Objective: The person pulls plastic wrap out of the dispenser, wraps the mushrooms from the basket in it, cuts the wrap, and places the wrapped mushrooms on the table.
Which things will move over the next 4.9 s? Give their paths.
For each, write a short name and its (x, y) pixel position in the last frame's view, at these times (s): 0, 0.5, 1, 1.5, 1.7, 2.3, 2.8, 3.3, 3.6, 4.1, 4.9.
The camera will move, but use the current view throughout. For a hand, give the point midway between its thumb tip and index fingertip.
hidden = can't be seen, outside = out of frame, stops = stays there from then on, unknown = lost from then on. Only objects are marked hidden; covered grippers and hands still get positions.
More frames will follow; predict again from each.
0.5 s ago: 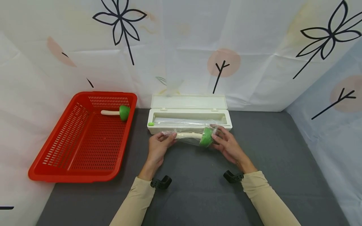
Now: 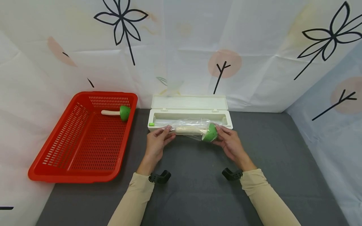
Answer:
green-capped toy mushroom: (199, 131) (199, 125) (200, 117) (200, 111) (200, 109) (202, 108) (200, 130) (197, 147) (198, 149) (199, 142) (196, 141)
clear plastic wrap sheet: (192, 129) (193, 123) (193, 118) (194, 115) (194, 113) (195, 111) (195, 129) (193, 143) stops
left hand: (171, 128) (168, 117) (173, 112) (175, 108) (175, 105) (173, 103) (172, 121) (172, 138) (174, 141) (180, 143) (170, 137)
right hand: (213, 126) (214, 118) (214, 111) (214, 105) (215, 103) (218, 102) (220, 123) (214, 139) (208, 148) (205, 139) (210, 134)

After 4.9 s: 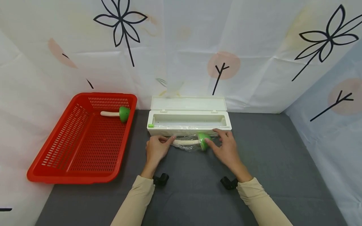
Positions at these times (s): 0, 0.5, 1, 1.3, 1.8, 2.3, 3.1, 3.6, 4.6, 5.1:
small green slide cutter: (151, 126) (151, 126) (151, 126) (155, 126) (161, 126) (162, 126) (166, 126) (168, 126) stops
left hand: (170, 138) (158, 123) (156, 124) (158, 124) (162, 125) stops
right hand: (209, 135) (217, 127) (218, 129) (218, 129) (219, 129) (219, 129) (220, 129) (220, 129) (220, 129) (199, 127)

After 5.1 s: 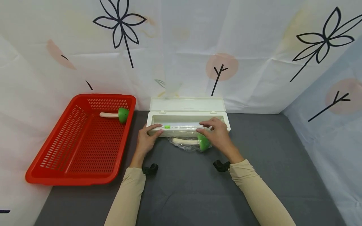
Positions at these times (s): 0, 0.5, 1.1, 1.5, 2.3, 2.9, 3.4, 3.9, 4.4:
small green slide cutter: (167, 127) (167, 127) (167, 126) (167, 127) (186, 127) (191, 127) (202, 127) (207, 127) hidden
right hand: (198, 128) (169, 127) (167, 128) (167, 128) (185, 128) (191, 128) (202, 128) (208, 128) (206, 126)

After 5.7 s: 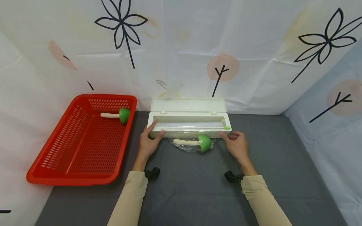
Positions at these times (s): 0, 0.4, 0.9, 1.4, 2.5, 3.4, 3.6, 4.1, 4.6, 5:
green-capped toy mushroom: (196, 143) (196, 142) (196, 143) (196, 146) (198, 150) (199, 151) (199, 152) (199, 149) (200, 148) (204, 144)
clear plastic wrap sheet: (192, 144) (192, 143) (192, 143) (192, 145) (194, 150) (197, 151) (197, 152) (197, 148) (197, 148) (203, 144)
left hand: (159, 126) (153, 134) (165, 144) (180, 144) (192, 154) (192, 155) (191, 155) (189, 151) (188, 151) (198, 156)
right hand: (225, 132) (207, 142) (205, 143) (204, 144) (198, 142) (198, 145) (199, 146) (200, 149) (202, 145) (208, 134)

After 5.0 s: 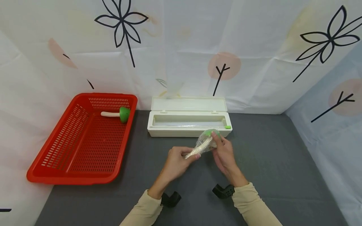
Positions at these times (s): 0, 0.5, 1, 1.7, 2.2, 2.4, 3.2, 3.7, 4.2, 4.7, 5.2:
green-capped toy mushroom: (204, 143) (225, 146) (249, 142) (283, 132) (280, 128) (278, 126) (292, 137) stops
clear plastic wrap sheet: (204, 143) (222, 147) (246, 143) (284, 137) (281, 139) (282, 139) (291, 138) stops
clear plastic wrap sheet: hidden hidden hidden hidden hidden hidden (190, 126) (190, 126) (191, 117) (194, 105) (193, 103)
left hand: (199, 155) (158, 142) (122, 147) (122, 147) (121, 147) (121, 147) (161, 126) (162, 128) (161, 111) (161, 97) (158, 93)
right hand: (209, 133) (223, 133) (244, 130) (279, 131) (281, 127) (275, 122) (220, 129) (218, 130) (220, 115) (227, 99) (229, 92)

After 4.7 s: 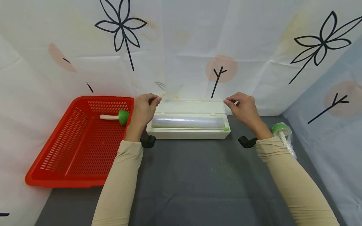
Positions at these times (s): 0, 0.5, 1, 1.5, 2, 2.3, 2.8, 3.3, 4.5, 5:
clear plastic wrap sheet: (192, 107) (191, 105) (191, 105) (192, 102) (194, 99) (195, 98) (195, 113) (192, 150) (189, 163) (188, 165)
left hand: (159, 99) (156, 96) (156, 95) (154, 88) (152, 80) (151, 76) (149, 98) (155, 146) (165, 166) (160, 172)
right hand: (224, 101) (226, 94) (228, 92) (232, 85) (240, 80) (244, 79) (247, 102) (232, 142) (211, 166) (213, 168)

